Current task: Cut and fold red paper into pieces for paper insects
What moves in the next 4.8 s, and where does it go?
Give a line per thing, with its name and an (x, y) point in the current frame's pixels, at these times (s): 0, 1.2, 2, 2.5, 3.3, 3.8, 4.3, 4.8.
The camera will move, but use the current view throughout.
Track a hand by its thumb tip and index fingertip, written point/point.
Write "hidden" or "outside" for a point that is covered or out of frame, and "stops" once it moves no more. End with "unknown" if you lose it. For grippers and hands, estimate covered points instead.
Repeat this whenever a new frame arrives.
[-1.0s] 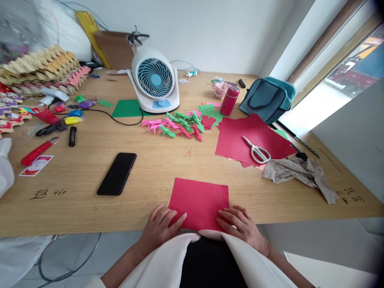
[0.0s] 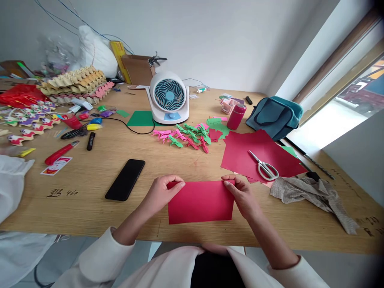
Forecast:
red paper sheet: (201, 202) (197, 201) (199, 187) (200, 187) (199, 196) (205, 169) (205, 164) (207, 165)
left hand: (184, 182)/(184, 186) (195, 177)/(193, 179) (184, 162)/(182, 166) (186, 162)/(183, 166) (191, 163)/(190, 167) (188, 153)/(190, 151) (201, 159)/(202, 160) (206, 164)/(205, 162)
right hand: (225, 181)/(223, 181) (206, 175)/(208, 180) (221, 168)/(229, 174) (226, 163)/(231, 168) (207, 175)/(210, 180) (221, 159)/(221, 166) (222, 159)/(221, 163) (226, 156)/(222, 162)

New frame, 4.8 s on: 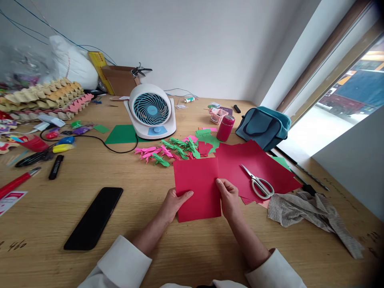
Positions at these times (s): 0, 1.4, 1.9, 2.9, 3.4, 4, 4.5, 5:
red paper sheet: (197, 189) (167, 171) (163, 171) (164, 170) (167, 171) (171, 175) stops
white-handled scissors: (257, 182) (234, 182) (210, 214) (211, 213) (210, 212) (214, 217) (216, 225) (215, 222)
left hand: (194, 192)/(194, 187) (158, 174)/(162, 171) (154, 174)/(158, 169) (155, 174)/(158, 169) (158, 175)/(159, 170) (161, 177)/(160, 172) (164, 179)/(164, 173) (165, 179)/(164, 174)
right hand: (217, 181)/(214, 187) (231, 188)/(228, 184) (214, 217)/(199, 232) (214, 214)/(200, 230) (213, 213)/(200, 227) (218, 214)/(205, 233) (220, 222)/(206, 239) (220, 220)/(207, 236)

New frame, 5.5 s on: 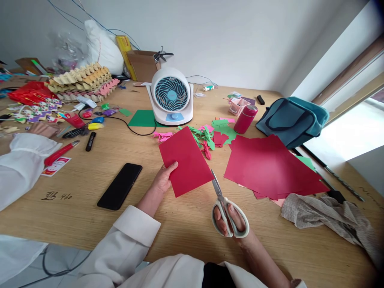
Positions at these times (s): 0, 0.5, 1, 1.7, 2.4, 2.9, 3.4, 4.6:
red paper sheet: (185, 162) (187, 163) (189, 164) (189, 166) (187, 166) (190, 169) (189, 168) (192, 176)
white-handled scissors: (225, 206) (224, 206) (224, 205) (222, 203) (219, 212) (219, 208) (218, 209) (219, 206)
left hand: (179, 162)/(178, 158) (179, 164)/(179, 159) (180, 165)/(180, 160) (183, 167)/(184, 162) (177, 163)/(178, 158) (180, 165)/(180, 161) (180, 165)/(181, 160) (185, 170)/(186, 165)
right hand: (228, 204)/(217, 219) (226, 205)/(214, 219) (226, 203)/(216, 218) (226, 203)/(214, 217) (219, 215)/(209, 224) (219, 211)/(208, 221) (218, 211)/(208, 221) (217, 209)/(209, 222)

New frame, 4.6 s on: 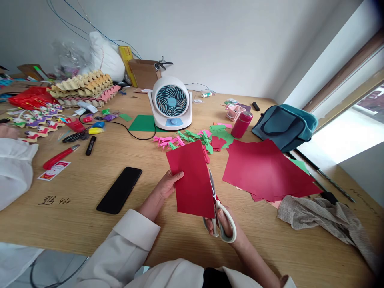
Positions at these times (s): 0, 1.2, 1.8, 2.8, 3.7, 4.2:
red paper sheet: (191, 179) (192, 181) (192, 185) (193, 187) (194, 188) (194, 190)
white-handled scissors: (218, 207) (217, 204) (217, 204) (216, 201) (216, 199) (217, 197)
left hand: (184, 173)/(186, 169) (186, 175)/(186, 171) (187, 177)/(188, 172) (188, 179)/(190, 172) (189, 179)/(192, 174) (190, 181)/(194, 174)
right hand: (216, 210)/(208, 223) (215, 208)/(210, 222) (214, 207)/(209, 223) (213, 204)/(206, 219) (213, 202)/(208, 216) (214, 199)/(208, 214)

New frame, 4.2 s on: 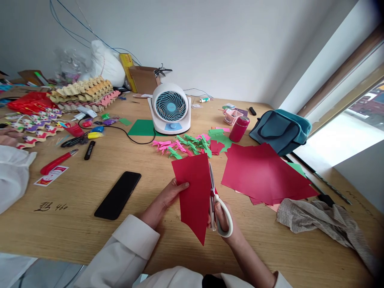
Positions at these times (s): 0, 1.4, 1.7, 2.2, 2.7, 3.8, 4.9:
red paper sheet: (193, 194) (195, 197) (195, 197) (196, 199) (197, 200) (196, 188) (185, 181)
white-handled scissors: (217, 201) (217, 197) (217, 196) (219, 196) (220, 194) (252, 184) (272, 192)
left hand: (190, 185)/(193, 178) (192, 188)/(197, 182) (193, 187)/(197, 182) (193, 188)/(198, 183) (194, 190)/(198, 183) (189, 182)/(189, 178) (181, 174)/(175, 168)
right hand: (213, 203)/(207, 218) (215, 199)/(207, 209) (214, 199)/(208, 211) (217, 197)/(210, 212) (218, 195)/(211, 211) (246, 187)/(245, 194) (250, 187)/(250, 186)

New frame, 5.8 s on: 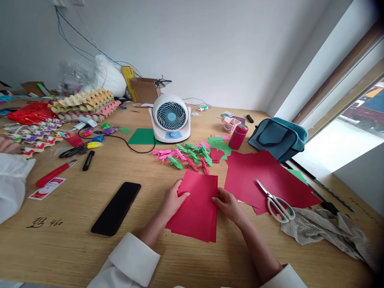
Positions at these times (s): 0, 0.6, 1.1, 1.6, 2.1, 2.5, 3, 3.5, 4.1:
red paper sheet: (192, 206) (196, 202) (194, 201) (201, 210) (195, 198) (197, 199) (193, 200) (201, 195) (208, 206)
red paper half sheet: (201, 208) (210, 204) (238, 194) stops
left hand: (189, 193)/(186, 184) (188, 189)/(185, 193) (187, 188)/(187, 188) (193, 194)/(195, 191) (186, 187)/(186, 184) (190, 191)/(187, 185) (188, 190)/(186, 185) (188, 192)/(183, 175) (188, 190)/(197, 198)
right hand: (211, 197)/(210, 197) (222, 192)/(219, 188) (254, 186)/(248, 179) (252, 185)/(250, 175) (212, 208)/(205, 192) (210, 214)/(202, 206) (213, 215)/(205, 214) (216, 207)/(213, 206) (221, 200)/(219, 201)

